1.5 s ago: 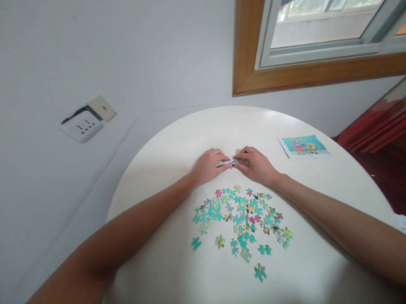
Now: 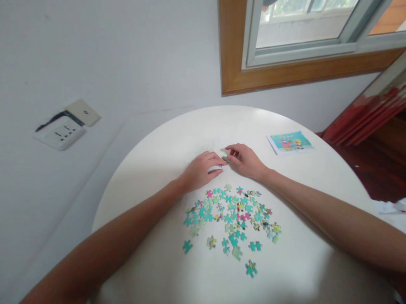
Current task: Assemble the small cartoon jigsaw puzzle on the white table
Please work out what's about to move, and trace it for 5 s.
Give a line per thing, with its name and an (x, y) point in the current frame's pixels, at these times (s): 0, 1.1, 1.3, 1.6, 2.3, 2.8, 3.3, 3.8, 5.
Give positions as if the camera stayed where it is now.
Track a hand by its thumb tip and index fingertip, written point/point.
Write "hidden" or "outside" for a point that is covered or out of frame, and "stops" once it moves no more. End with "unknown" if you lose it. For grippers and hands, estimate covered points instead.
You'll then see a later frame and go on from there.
joined pink and teal puzzle section: (225, 161) (222, 164) (222, 164) (222, 164) (222, 164) (222, 164) (224, 165) (217, 165) (220, 166)
pink patterned puzzle piece: (240, 207) (235, 213) (234, 214) (226, 176) (218, 160) (215, 157) hidden hidden hidden
left hand: (224, 172)/(228, 169) (227, 216)/(233, 216) (229, 217)/(234, 219) (226, 178)/(224, 179) (218, 159)/(218, 161) (213, 159)/(215, 158) (218, 170)/(221, 166) (219, 170)/(220, 159) (221, 165)/(224, 163)
right hand: (227, 157)/(224, 151) (231, 157)/(226, 148) (231, 157)/(226, 148) (230, 157)/(225, 154) (224, 167)/(219, 162) (226, 162)/(221, 158) (226, 163)/(220, 162) (232, 160)/(224, 160) (231, 161)/(221, 161)

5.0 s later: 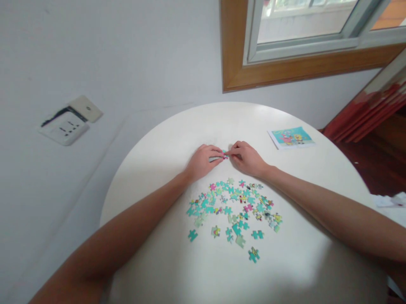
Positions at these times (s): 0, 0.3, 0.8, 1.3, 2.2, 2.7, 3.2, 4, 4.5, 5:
pink puzzle piece with teal edge: (249, 208) (249, 208) (249, 208) (249, 208) (247, 208) (241, 187) (229, 151) (227, 159) stops
right hand: (233, 156)/(223, 156) (233, 156)/(223, 156) (233, 156)/(223, 157) (238, 174)/(235, 177) (249, 208)/(248, 212) (247, 190)/(243, 194) (227, 150)/(228, 151) (227, 159)/(226, 160) (227, 161)/(225, 161) (228, 164)/(226, 162)

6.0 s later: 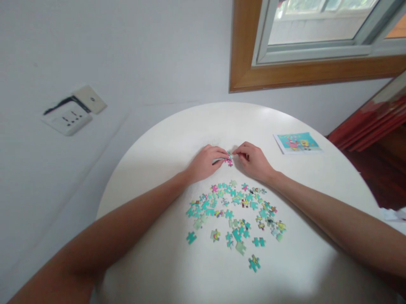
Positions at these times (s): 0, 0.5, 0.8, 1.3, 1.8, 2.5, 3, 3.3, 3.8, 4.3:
bright pink puzzle piece: (214, 188) (214, 188) (214, 188) (211, 187) (209, 186) (215, 169) (222, 161) (222, 162) (223, 163) (225, 164)
left hand: (224, 161)/(231, 159) (220, 156)/(224, 154) (217, 170)/(220, 167) (209, 189)/(213, 190) (209, 188)/(211, 187) (216, 172)/(213, 170) (223, 160)/(222, 161) (223, 161)/(222, 163) (223, 161)/(223, 162) (228, 165)/(228, 163)
right hand: (241, 156)/(231, 156) (230, 162)/(224, 157) (228, 162)/(223, 157) (236, 152)/(230, 155) (236, 152)/(230, 155) (231, 162)/(223, 155) (232, 161)/(220, 156) (226, 166)/(221, 157) (226, 165)/(221, 157) (231, 160)/(221, 156)

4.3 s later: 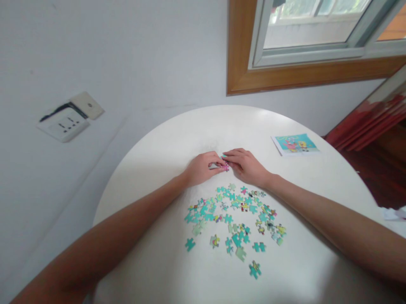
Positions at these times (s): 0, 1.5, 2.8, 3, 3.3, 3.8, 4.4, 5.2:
right hand: (230, 163)/(220, 160) (227, 170)/(229, 168) (228, 165)/(229, 166) (228, 166)/(229, 165) (227, 168)/(229, 166) (231, 165)/(229, 166) (231, 165)/(225, 165) (231, 164)/(226, 165)

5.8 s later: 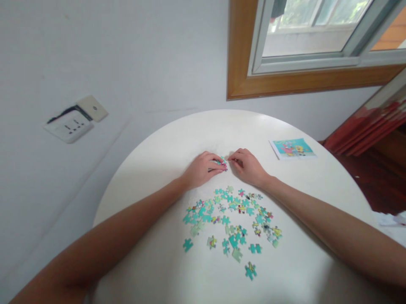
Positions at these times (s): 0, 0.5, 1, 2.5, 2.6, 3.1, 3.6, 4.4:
teal and pink puzzle piece: (199, 203) (199, 203) (202, 200) (206, 181) (206, 181) (206, 181) (212, 173) hidden
left hand: (223, 171)/(228, 170) (218, 172)/(222, 170) (203, 202)/(203, 200) (205, 180)/(205, 185) (204, 180)/(208, 183) (206, 185)/(209, 185) (213, 176)/(216, 175) (212, 166)/(226, 167)

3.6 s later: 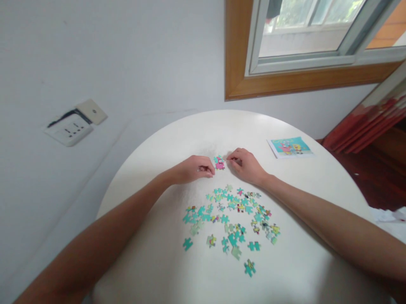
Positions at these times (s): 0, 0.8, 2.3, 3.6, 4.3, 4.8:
pink and teal dark-marked puzzle piece: (240, 192) (240, 192) (240, 192) (239, 177) (238, 177) (230, 169)
left hand: (212, 176)/(214, 175) (211, 165)/(225, 167) (210, 165)/(223, 162) (215, 164)/(224, 163) (216, 167)/(226, 165) (221, 168)/(225, 166)
right hand: (231, 161)/(227, 163) (227, 163)/(227, 166) (232, 167)/(232, 169) (242, 177)/(238, 178) (243, 180)/(239, 179) (232, 172)/(232, 172)

